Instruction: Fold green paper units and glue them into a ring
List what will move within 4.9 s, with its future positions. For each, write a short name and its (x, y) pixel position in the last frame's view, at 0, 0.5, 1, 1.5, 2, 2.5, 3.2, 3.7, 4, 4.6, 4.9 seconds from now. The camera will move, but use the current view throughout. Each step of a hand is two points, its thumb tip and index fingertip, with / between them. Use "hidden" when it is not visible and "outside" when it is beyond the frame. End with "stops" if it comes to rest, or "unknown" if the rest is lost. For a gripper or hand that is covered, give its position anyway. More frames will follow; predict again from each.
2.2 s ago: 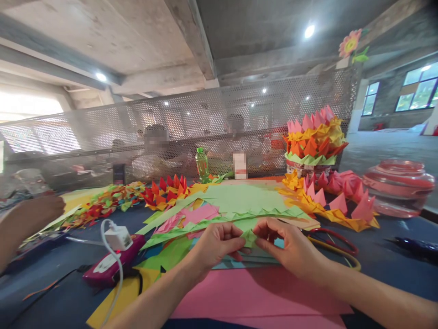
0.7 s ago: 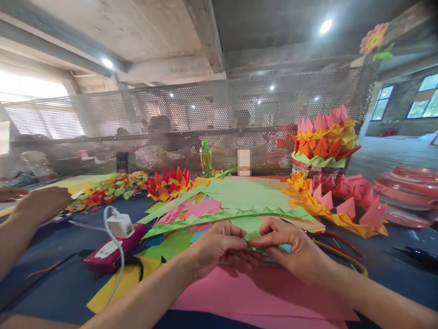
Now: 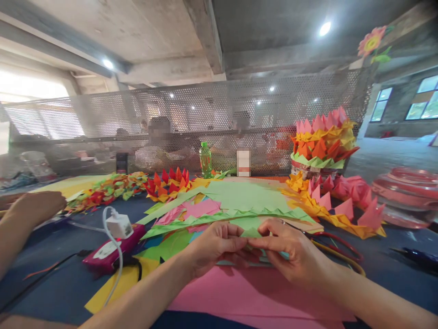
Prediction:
folded green paper unit: (250, 236) (252, 242) (253, 244) (252, 243) (252, 246) (255, 241) (257, 241) (254, 246) (260, 265) (249, 239) (247, 240)
left hand: (254, 243)/(252, 247) (259, 240)/(251, 250) (260, 241)/(252, 257) (264, 253)/(256, 259) (264, 258)/(250, 265) (261, 247)/(252, 260) (261, 250)/(249, 258) (254, 246)/(243, 260) (255, 262)/(243, 273) (259, 249)/(248, 258) (251, 251)/(244, 262)
right hand: (266, 247)/(245, 247) (262, 231)/(264, 242) (256, 242)/(273, 259) (256, 244)/(271, 261) (252, 252)/(272, 267) (254, 246)/(270, 264) (256, 246)/(275, 260) (254, 251)/(277, 262) (254, 248)/(269, 265) (256, 248)/(277, 256) (254, 251)/(269, 258)

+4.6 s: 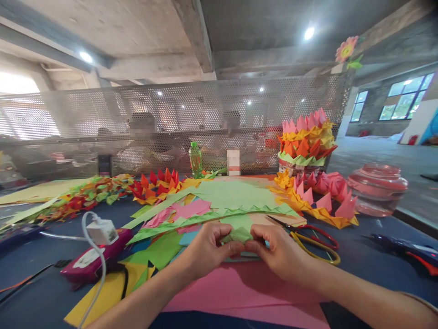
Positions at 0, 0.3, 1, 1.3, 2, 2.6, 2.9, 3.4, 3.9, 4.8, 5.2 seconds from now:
folded green paper unit: (239, 236) (237, 237) (237, 235) (258, 268) stops
long chain of green paper units: (219, 213) (219, 213) (219, 213) (219, 213) (219, 213) (216, 219) (218, 227) (205, 240) (205, 240) (207, 233) (212, 234)
blue hot glue gun: (410, 249) (410, 249) (410, 249) (410, 249) (410, 249) (417, 260) (429, 255) outside outside (389, 278) (385, 281)
left hand: (246, 245)/(237, 254) (239, 248)/(233, 259) (235, 235)/(229, 249) (225, 213)/(227, 218) (283, 204)/(280, 198) (285, 209)/(279, 204) (301, 229)/(300, 226) (305, 256)/(307, 250) (301, 255)/(319, 249) (299, 249)/(303, 235) (307, 251)/(311, 237)
right hand: (245, 244)/(264, 250) (243, 248)/(256, 252) (247, 241)/(253, 249) (261, 249)/(266, 254) outside (437, 276)/outside outside outside outside (371, 288)/(361, 285) (372, 289)/(363, 281)

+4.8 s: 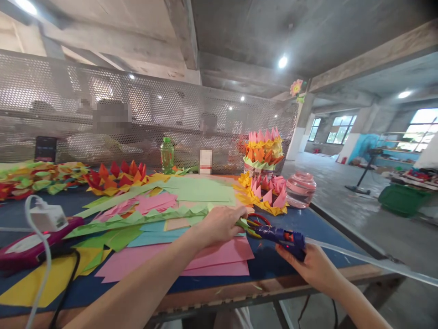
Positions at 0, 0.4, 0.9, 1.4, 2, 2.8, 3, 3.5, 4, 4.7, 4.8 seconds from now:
folded green paper unit: (206, 240) (206, 240) (206, 240) (206, 240) (206, 240) (206, 240) (206, 240) (206, 240) (205, 243) (231, 213) (238, 210)
long chain of green paper units: (168, 215) (172, 214) (171, 213) (170, 213) (167, 213) (166, 212) (167, 211) (158, 212) (158, 210) (160, 205) (162, 205)
blue hot glue gun: (287, 240) (284, 242) (283, 244) (283, 244) (285, 242) (295, 235) (305, 227) (311, 226) (313, 234) stops
left hand: (242, 229)/(246, 219) (246, 230)/(251, 220) (246, 229)/(251, 224) (245, 227)/(250, 223) (244, 221)/(251, 216) (240, 216)/(244, 214) (236, 214)/(242, 210) (233, 211)/(240, 207) (230, 207)/(237, 201) (225, 206)/(233, 201) (225, 207)/(234, 203)
right hand: (278, 248)/(275, 249) (278, 249)/(276, 246) (276, 249)/(279, 249) (276, 250)/(280, 251) (278, 248)/(279, 248) (288, 244)/(288, 242) (303, 236)/(302, 237) (312, 230)/(326, 243) (219, 245)/(217, 241) (241, 220)/(235, 221) (251, 213)/(244, 213)

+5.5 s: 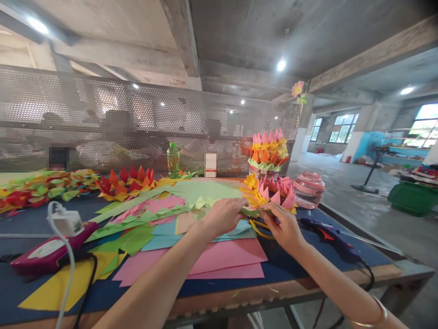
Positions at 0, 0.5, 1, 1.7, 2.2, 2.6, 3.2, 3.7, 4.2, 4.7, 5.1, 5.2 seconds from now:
folded green paper unit: (253, 214) (255, 216) (253, 216) (254, 217) (255, 217) (255, 217) (257, 217) (261, 219) (261, 221) stops
left hand: (244, 214)/(248, 208) (246, 218)/(247, 211) (245, 218)/(247, 212) (247, 218)/(249, 213) (247, 216)/(250, 215) (247, 217)/(250, 215) (246, 216)/(249, 217) (246, 217)/(246, 220) (247, 221)/(246, 224) stops
right hand: (263, 212)/(259, 213) (262, 211)/(256, 212) (259, 214)/(258, 215) (259, 215)/(257, 216) (260, 215)/(257, 216) (261, 214)/(257, 217) (261, 215)/(257, 218) (254, 221)/(254, 219) (253, 224)/(253, 225) stops

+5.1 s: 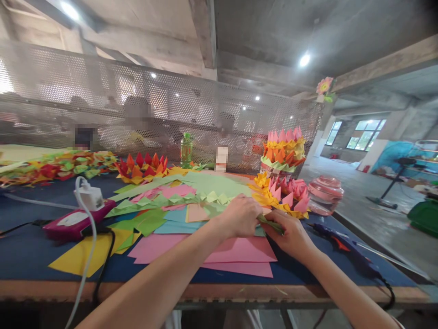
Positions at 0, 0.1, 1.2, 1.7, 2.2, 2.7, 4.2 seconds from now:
long chain of green paper units: (198, 198) (198, 198) (199, 199) (200, 199) (210, 197) (216, 194) (216, 194)
small green paper rectangle: hidden hidden (213, 212) (213, 212) (226, 215) (225, 209) (217, 230)
left hand: (257, 221)/(258, 222) (257, 221)/(258, 222) (262, 211)/(264, 204) (227, 208)/(224, 201) (228, 214)/(225, 207) (213, 217)/(211, 219) (208, 238)/(204, 243)
right hand: (264, 223)/(263, 224) (264, 223)/(263, 224) (269, 215)/(268, 212) (273, 203)/(276, 197) (273, 209)/(272, 205) (239, 219)/(232, 213) unknown

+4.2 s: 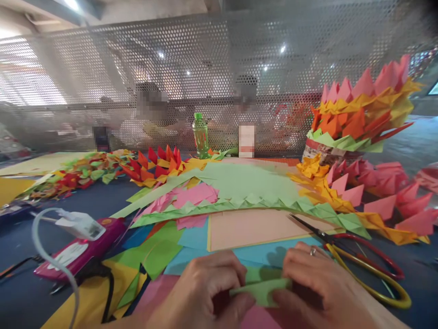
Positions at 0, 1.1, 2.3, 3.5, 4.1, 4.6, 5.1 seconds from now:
small green paper rectangle: (261, 289) (254, 288) (264, 290) (272, 302) (274, 304) (270, 297) (277, 285)
left hand: (244, 293)/(240, 309) (245, 291)/(247, 268) (264, 282)/(254, 297) (266, 297)/(259, 309) (258, 322)/(257, 326) (263, 316)/(251, 328) (254, 286)/(229, 285)

